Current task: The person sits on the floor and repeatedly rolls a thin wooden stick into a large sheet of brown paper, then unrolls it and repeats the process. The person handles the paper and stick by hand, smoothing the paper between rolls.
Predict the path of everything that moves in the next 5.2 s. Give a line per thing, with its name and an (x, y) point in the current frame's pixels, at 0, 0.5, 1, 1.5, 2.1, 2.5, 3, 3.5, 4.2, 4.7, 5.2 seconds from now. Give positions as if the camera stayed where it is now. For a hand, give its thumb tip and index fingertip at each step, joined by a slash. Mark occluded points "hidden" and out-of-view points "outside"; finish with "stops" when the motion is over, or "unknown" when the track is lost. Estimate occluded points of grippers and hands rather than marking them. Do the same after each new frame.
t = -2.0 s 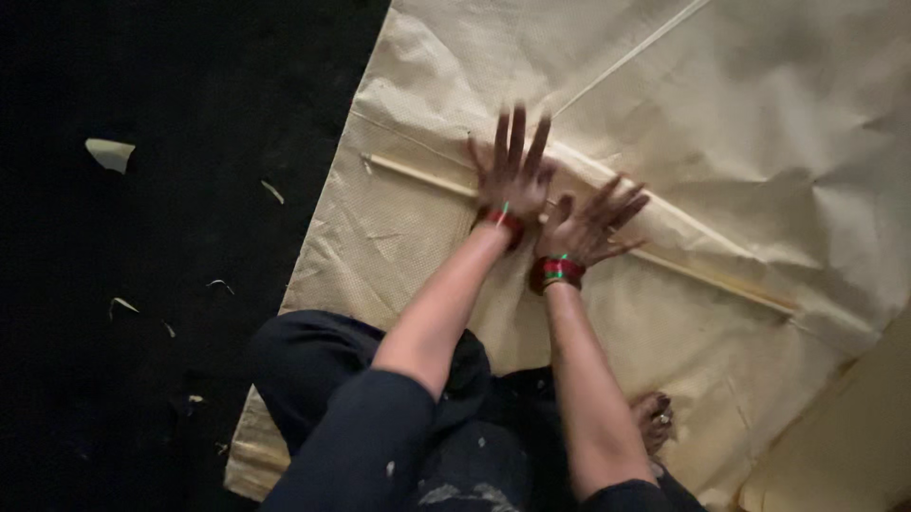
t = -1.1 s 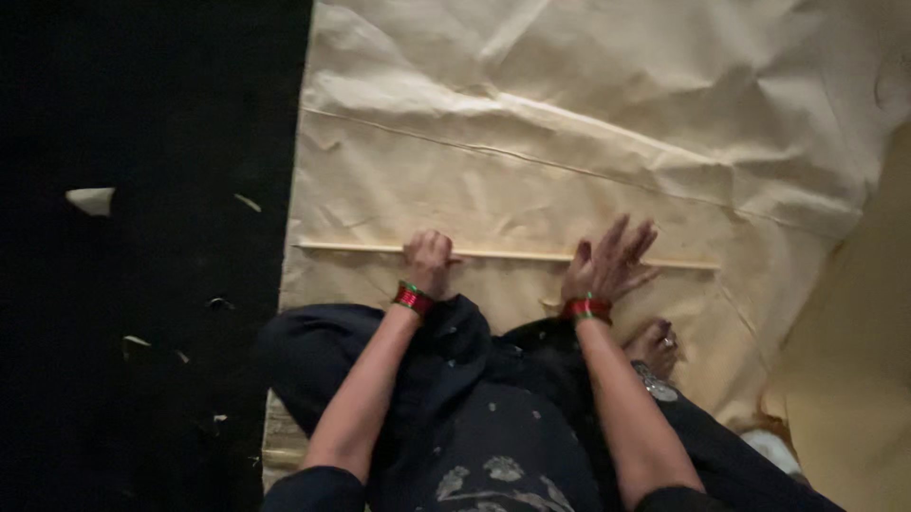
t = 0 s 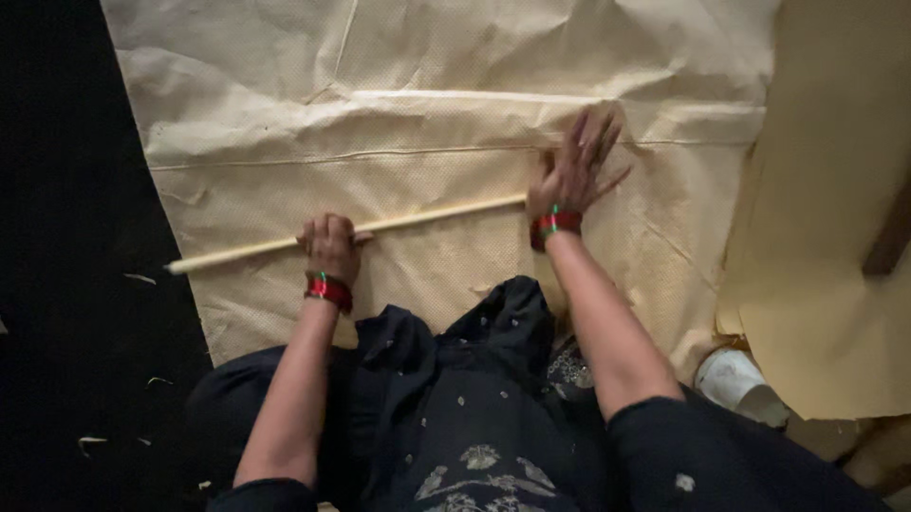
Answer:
thin stick rolled in brown paper: (399, 223) (474, 223) (489, 233) (470, 212) (451, 200) (452, 193) (449, 183) (450, 186) (446, 184) (451, 187) (432, 186)
left hand: (379, 232)/(353, 225) (439, 217)/(422, 208) (457, 233)/(458, 220) (442, 204)/(447, 191) (439, 213)/(438, 185) (442, 201)/(440, 171) (441, 198)/(441, 170) (444, 194)/(441, 163) (441, 194)/(442, 162) (442, 194)/(443, 164) (426, 199)/(432, 174)
right hand: (544, 147)/(586, 112) (489, 177)/(529, 139) (497, 230)/(505, 221) (480, 212)/(478, 206) (464, 203)/(461, 200) (576, 181)/(619, 165) (536, 343)/(540, 326) (581, 165)/(603, 172) (659, 183)/(666, 178) (758, 152)/(774, 151) unknown

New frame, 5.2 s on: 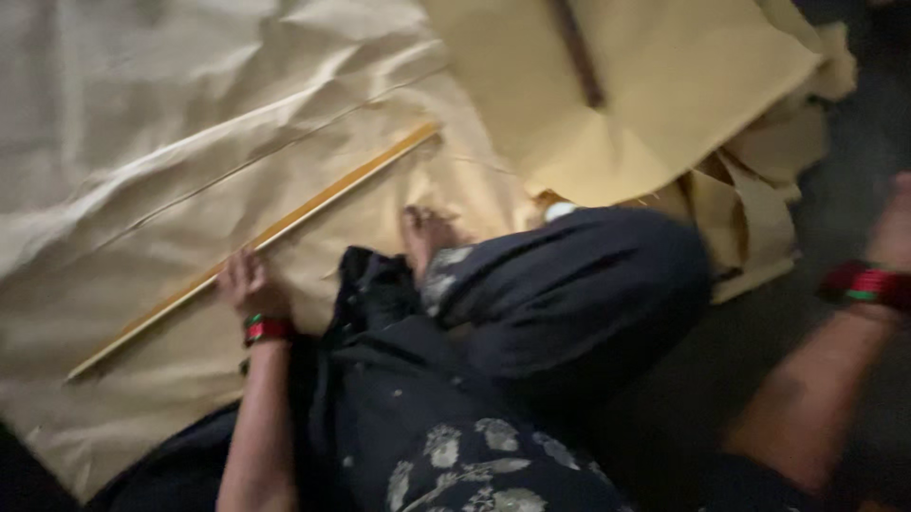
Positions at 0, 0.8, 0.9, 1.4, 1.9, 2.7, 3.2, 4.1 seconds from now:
thin stick rolled in brown paper: (259, 247) (255, 251) (254, 252) (266, 248) (277, 224) (289, 209) stops
left hand: (261, 261)/(252, 238) (245, 274)/(238, 252) (247, 273)/(237, 248) (271, 258)/(254, 235) (294, 231)/(270, 217) (323, 209)/(297, 198) stops

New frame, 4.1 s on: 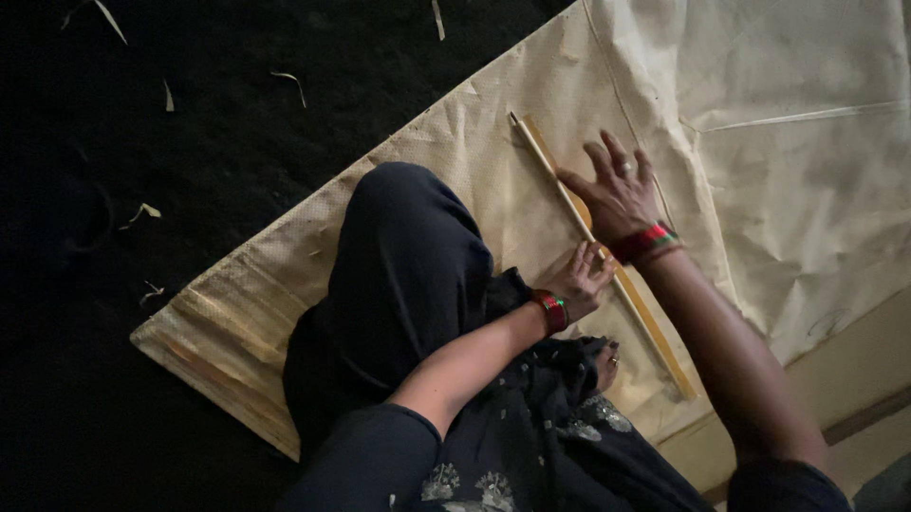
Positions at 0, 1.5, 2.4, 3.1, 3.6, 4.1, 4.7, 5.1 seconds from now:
thin stick rolled in brown paper: (599, 250) (558, 234) (557, 239) (568, 256) (565, 255) (557, 246) (548, 234) (549, 236)
left hand: (598, 284)/(614, 259) (546, 259)/(567, 238) (525, 234)/(556, 221) (536, 256)/(555, 237) (531, 255)/(555, 234) (526, 248)/(550, 230) (521, 244)/(547, 227) (516, 239)/(543, 223)
right hand: (587, 202)/(559, 172) outside/(659, 502) (554, 507)/(564, 499) (560, 230)/(549, 215) (587, 264)/(570, 248) (618, 303)/(598, 286) (629, 331)/(606, 306) (646, 387)/(642, 365)

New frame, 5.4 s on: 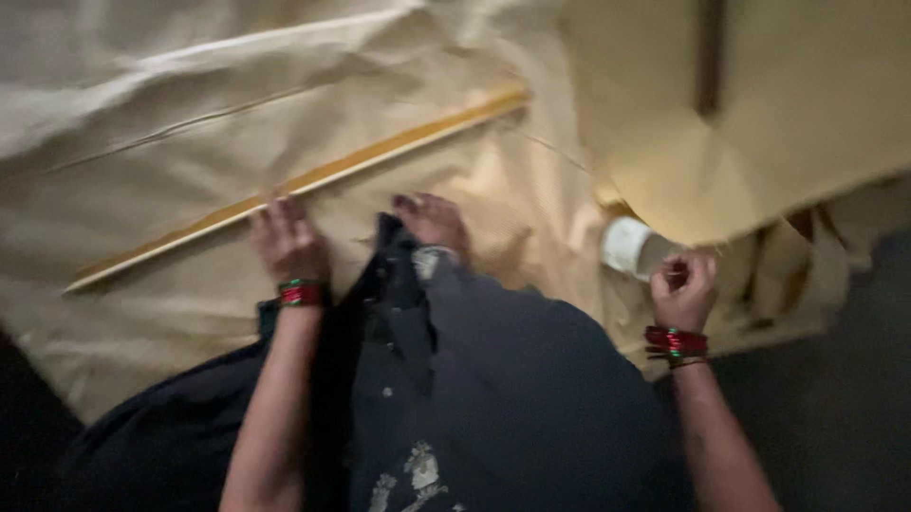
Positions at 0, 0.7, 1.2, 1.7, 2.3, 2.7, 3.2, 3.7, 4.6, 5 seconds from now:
thin stick rolled in brown paper: (302, 186) (310, 179) (313, 183) (315, 182) (315, 183) (314, 183) (313, 185) (316, 186) (323, 184) (333, 188)
left hand: (297, 218)/(290, 193) (297, 220)/(284, 191) (303, 222)/(287, 189) (305, 222)/(287, 190) (305, 223)/(288, 192) (304, 225)/(288, 192) (307, 224)/(290, 193) (308, 223)/(292, 192) (318, 218)/(299, 188) (321, 227)/(306, 196)
right hand: (644, 261)/(656, 254) (616, 241)/(625, 229) (447, 154)/(466, 109) (466, 157)/(484, 106) (478, 150)/(499, 100) (482, 166)/(487, 108) (537, 120)/(515, 94) (488, 147)/(473, 107) (445, 155)/(414, 132) (363, 164)/(367, 101)

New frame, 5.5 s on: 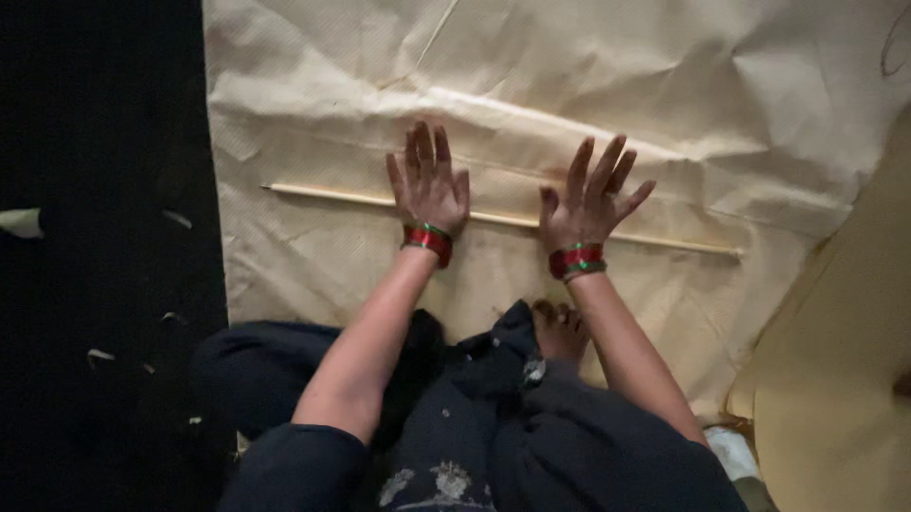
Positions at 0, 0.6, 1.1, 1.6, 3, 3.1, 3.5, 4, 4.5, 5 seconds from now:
thin stick rolled in brown paper: (501, 219) (498, 154) (484, 177) (469, 260) (508, 211) (510, 208) (509, 283) (515, 227) (503, 261) (516, 198)
left hand: (462, 167)/(433, 126) (466, 89)/(424, 39) (446, 167)/(445, 165) (415, 221)/(373, 183) (378, 126)/(348, 90) (374, 165)/(353, 138) (378, 253)/(342, 223) (371, 139)/(332, 96) (424, 246)/(387, 211) (431, 112)/(392, 66)
right hand: (537, 189)/(584, 145) (572, 133)/(634, 84) (606, 193)/(658, 156) (610, 249)/(667, 225) (651, 189)/(721, 147) (625, 213)/(688, 171) (610, 295)/(667, 269) (652, 185)/(716, 152) (613, 286)/(671, 258) (659, 170)/(719, 132)

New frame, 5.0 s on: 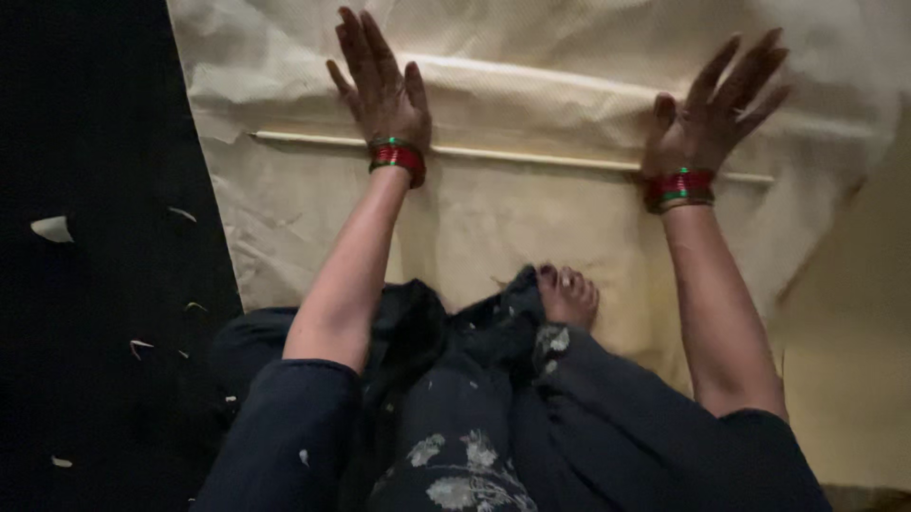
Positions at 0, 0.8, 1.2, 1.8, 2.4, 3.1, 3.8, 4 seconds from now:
thin stick rolled in brown paper: (512, 156) (509, 188) (513, 200) (504, 197) (506, 229) (517, 208) (511, 212) (514, 175)
left hand: (416, 74)/(370, 29) (377, 153)/(332, 121) (406, 192)/(360, 158) (486, 150)/(446, 106) (416, 222)/(391, 206) (382, 152)/(332, 119) (362, 183)/(322, 151) (345, 103)/(300, 65)
right hand: (668, 107)/(736, 55) (547, 145)/(595, 96) (551, 204)/(619, 147) (596, 192)/(664, 153) (611, 249)/(662, 216) (618, 157)/(678, 114) (645, 210)/(710, 173) (676, 123)/(743, 85)

